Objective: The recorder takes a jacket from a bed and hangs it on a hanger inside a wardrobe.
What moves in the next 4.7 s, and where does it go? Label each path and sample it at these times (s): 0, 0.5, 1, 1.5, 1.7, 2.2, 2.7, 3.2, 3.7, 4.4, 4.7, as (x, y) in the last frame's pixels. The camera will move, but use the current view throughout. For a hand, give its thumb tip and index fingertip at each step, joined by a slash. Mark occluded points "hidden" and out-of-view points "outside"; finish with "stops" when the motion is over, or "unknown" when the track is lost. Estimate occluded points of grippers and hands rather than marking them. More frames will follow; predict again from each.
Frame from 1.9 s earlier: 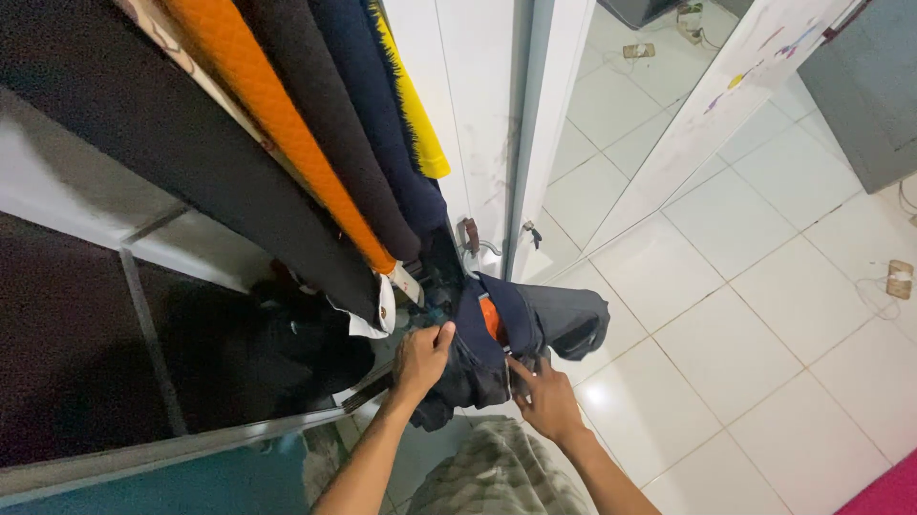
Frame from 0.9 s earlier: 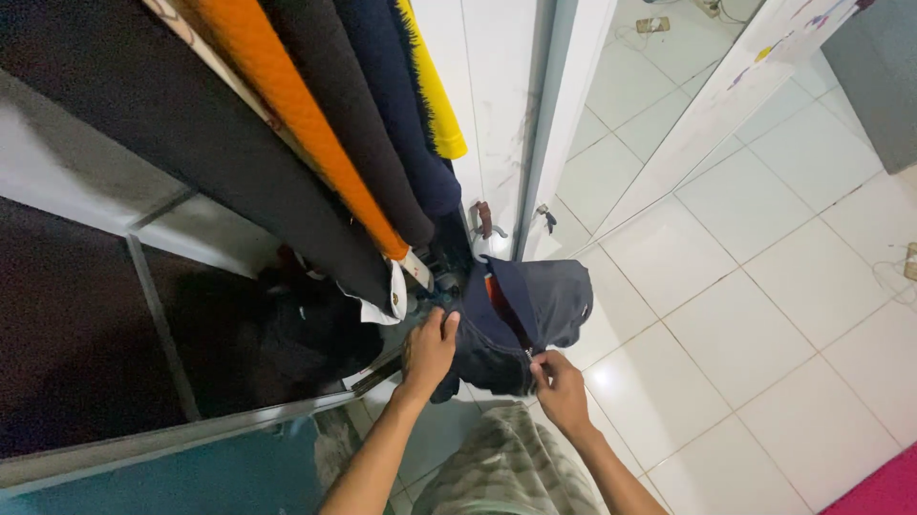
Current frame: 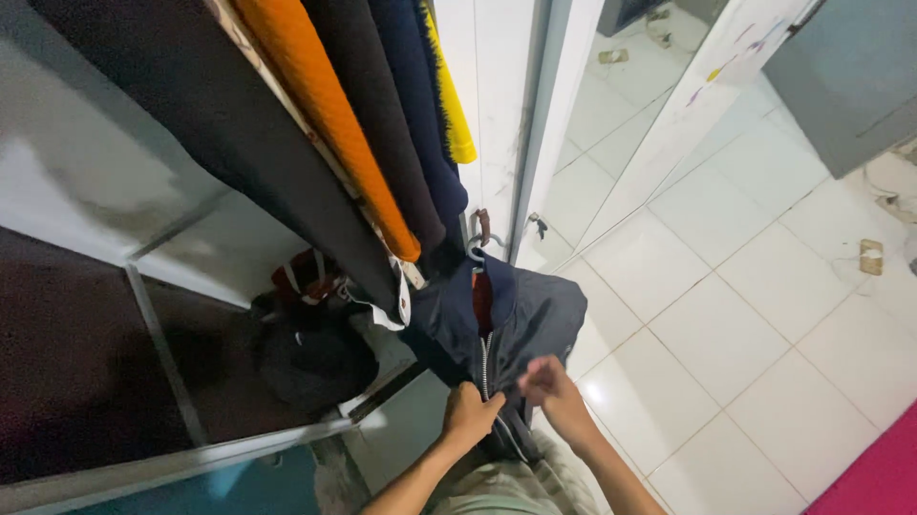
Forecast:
navy bomber jacket with orange lining: (494, 340) (488, 355) (465, 357) (458, 364) (468, 357) (488, 371) (516, 394) (515, 425) (493, 443) (508, 448) (498, 454)
left hand: (504, 395)/(484, 412) (507, 368)/(495, 391) (466, 460)/(463, 445) (467, 452)/(458, 436) (470, 429)/(456, 433) (526, 430)/(520, 436) outside/(521, 461) outside/(545, 474) outside/(536, 464) outside/(484, 499) outside/(493, 513)
right hand: (528, 396)/(529, 373) (502, 446)/(518, 451) (494, 416)/(492, 426) (472, 421)/(473, 421) (472, 470)/(501, 441) (527, 492)/(525, 455) (548, 453)/(543, 453) (592, 483)/(568, 456) outside/(547, 487) (594, 490)/(594, 473) (570, 514)/(577, 495)

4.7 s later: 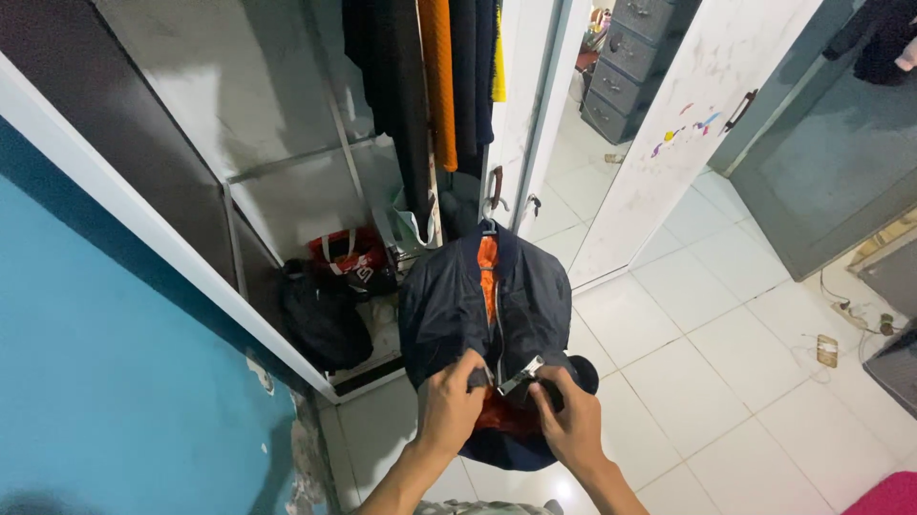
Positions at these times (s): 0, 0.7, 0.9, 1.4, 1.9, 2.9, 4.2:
left hand: (480, 374)/(478, 365) (510, 388)/(501, 382) (508, 388)/(502, 391) (503, 394)/(498, 404) (519, 423)/(514, 415) (515, 404)/(516, 398) (510, 412)/(520, 407)
right hand: (534, 384)/(541, 373) (535, 385)/(536, 381) (536, 394)/(534, 385) (543, 396)/(522, 383) (524, 407)/(516, 396) (540, 418)/(530, 390) (531, 410)/(524, 395)

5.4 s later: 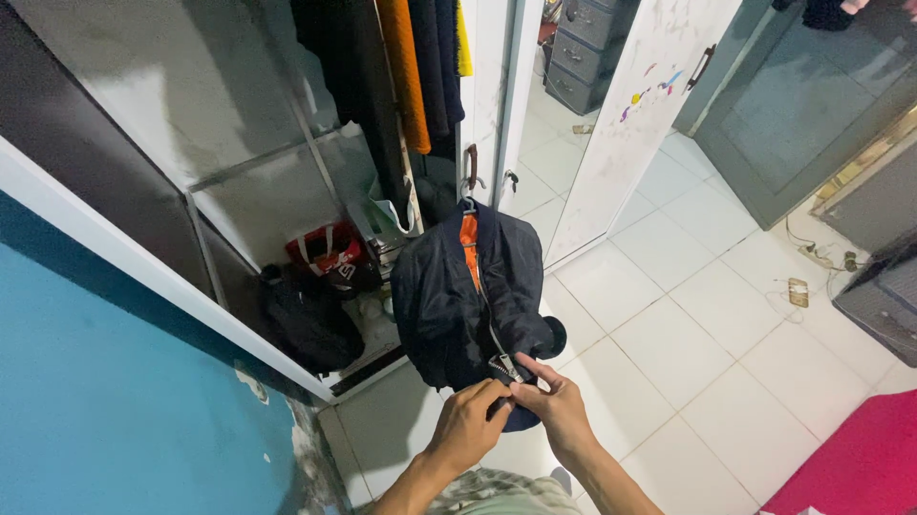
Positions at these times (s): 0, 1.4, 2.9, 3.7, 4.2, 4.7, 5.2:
left hand: (510, 404)/(506, 397) (502, 362)/(489, 365) (508, 359)/(503, 360) (511, 378)/(508, 378) (511, 371)/(504, 370) (523, 374)/(520, 375) (512, 352)/(510, 354)
right hand: (516, 387)/(516, 359) (528, 410)/(532, 373) (546, 441)/(549, 405) (507, 406)/(524, 413) (519, 436)/(537, 441) (534, 445)/(551, 450) (550, 451)/(567, 445)

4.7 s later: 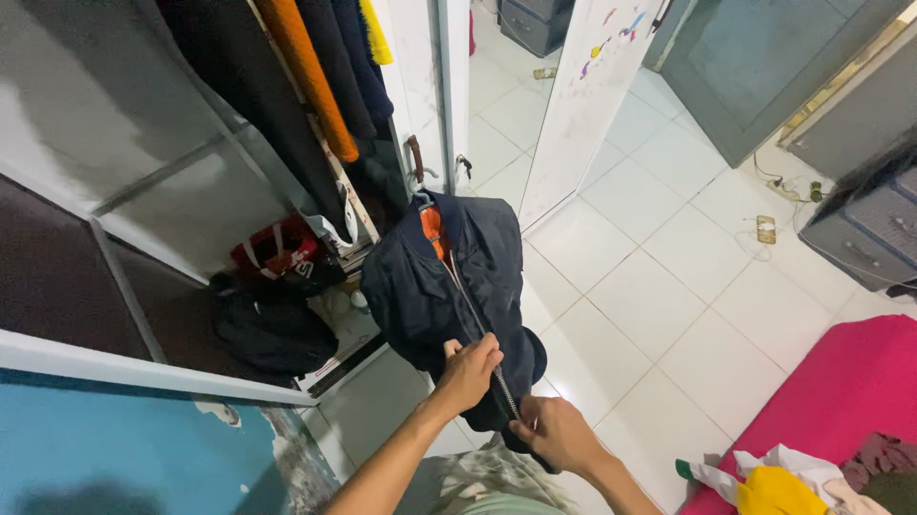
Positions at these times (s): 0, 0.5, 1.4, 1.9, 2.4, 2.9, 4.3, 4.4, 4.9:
navy bomber jacket with orange lining: (450, 293) (444, 291) (451, 278) (455, 270) (443, 265) (443, 271) (444, 273) (443, 271) (447, 260)
left hand: (498, 354)/(495, 354) (484, 333)/(482, 335) (484, 307)/(482, 311) (482, 296)/(478, 297) (480, 308)/(479, 306) (467, 289)/(460, 293) (439, 246)/(431, 255) (435, 239)/(427, 248) (439, 236)/(427, 239)
right hand: (515, 425)/(532, 427) (531, 427)/(548, 419) (509, 387)/(531, 379) (526, 381)/(539, 370) (475, 326)/(487, 324) (475, 334)/(493, 331) (477, 343)/(498, 337) (477, 342)/(498, 337) (488, 346)/(499, 333)

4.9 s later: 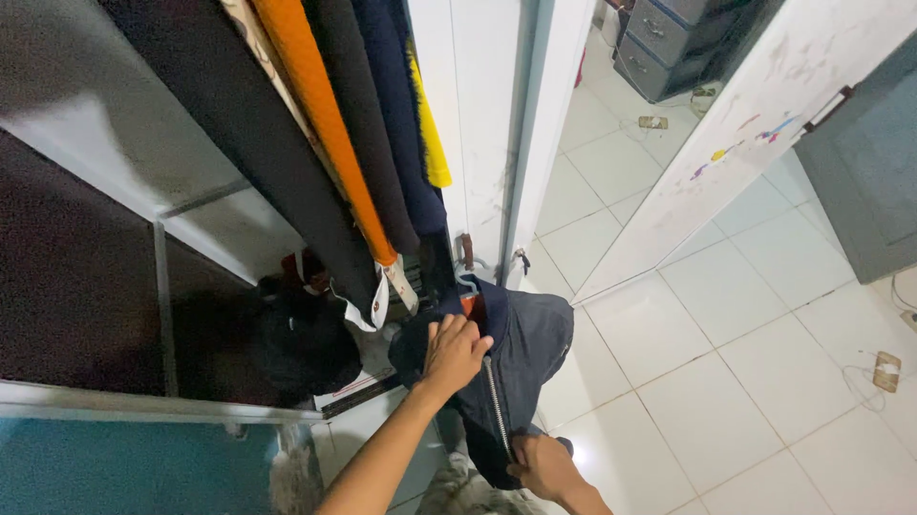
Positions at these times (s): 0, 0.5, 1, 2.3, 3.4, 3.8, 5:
navy bomber jacket with orange lining: (490, 365) (486, 350) (480, 349) (510, 479) (389, 511) outside outside
gray plastic hanger: (468, 288) (463, 282) (448, 283) (481, 403) (391, 421) (386, 412) (694, 436)
left hand: (487, 340)/(474, 341) (463, 278)/(455, 275) (442, 275)/(440, 279) (470, 395)/(460, 395) (371, 434)/(378, 427) (365, 434)/(366, 407) (441, 397)/(460, 355)
right hand: (513, 474)/(529, 463) (520, 451)/(536, 440) (517, 445)/(532, 430) (520, 394)/(516, 383) (492, 484)/(507, 473) (462, 470)/(485, 461) outside

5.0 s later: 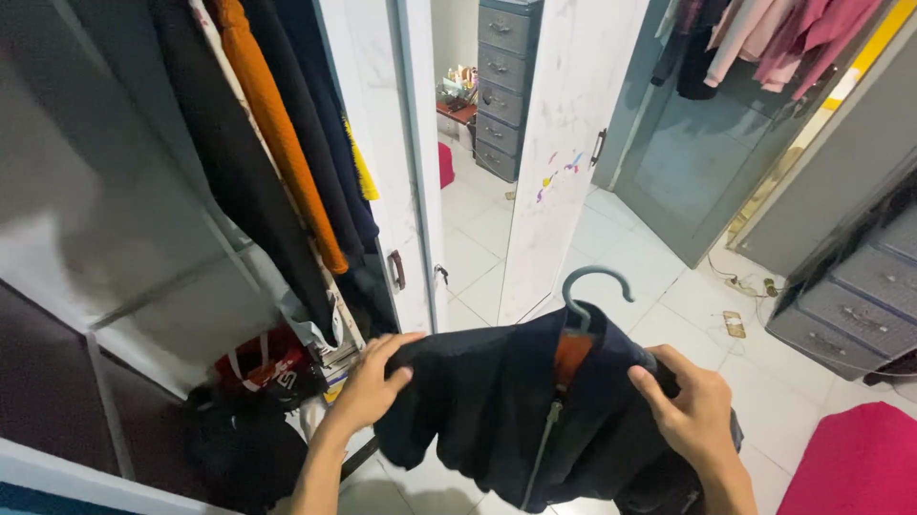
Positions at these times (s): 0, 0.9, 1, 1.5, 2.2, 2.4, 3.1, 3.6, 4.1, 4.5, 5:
navy bomber jacket with orange lining: (530, 415) (481, 420) (474, 417) (457, 414) (434, 428) (438, 423) (446, 428) (480, 410) (533, 413) (570, 416) (559, 427)
gray plastic hanger: (579, 315) (433, 321) (421, 323) (373, 324) (364, 339) (377, 346) (441, 377) (520, 350) (589, 366) (657, 356) (657, 341)
left hand: (411, 369)/(418, 333) (421, 357)/(393, 367) (409, 358)/(384, 364) (373, 364)/(354, 371) (361, 379)/(344, 385) (377, 387)/(359, 388) (440, 418)/(429, 431) (481, 423)/(483, 415) (436, 395)/(442, 396) (448, 413)/(452, 417) (418, 384)/(395, 371)
right hand: (632, 371)/(644, 359) (613, 401)/(611, 387) (619, 400)/(609, 385) (588, 394)/(596, 378) (554, 416)/(569, 391) (535, 414)/(567, 379) (438, 419)/(441, 393) (488, 385)/(494, 362) (566, 381)/(573, 377) (621, 363)/(628, 372) (622, 355)/(619, 359)

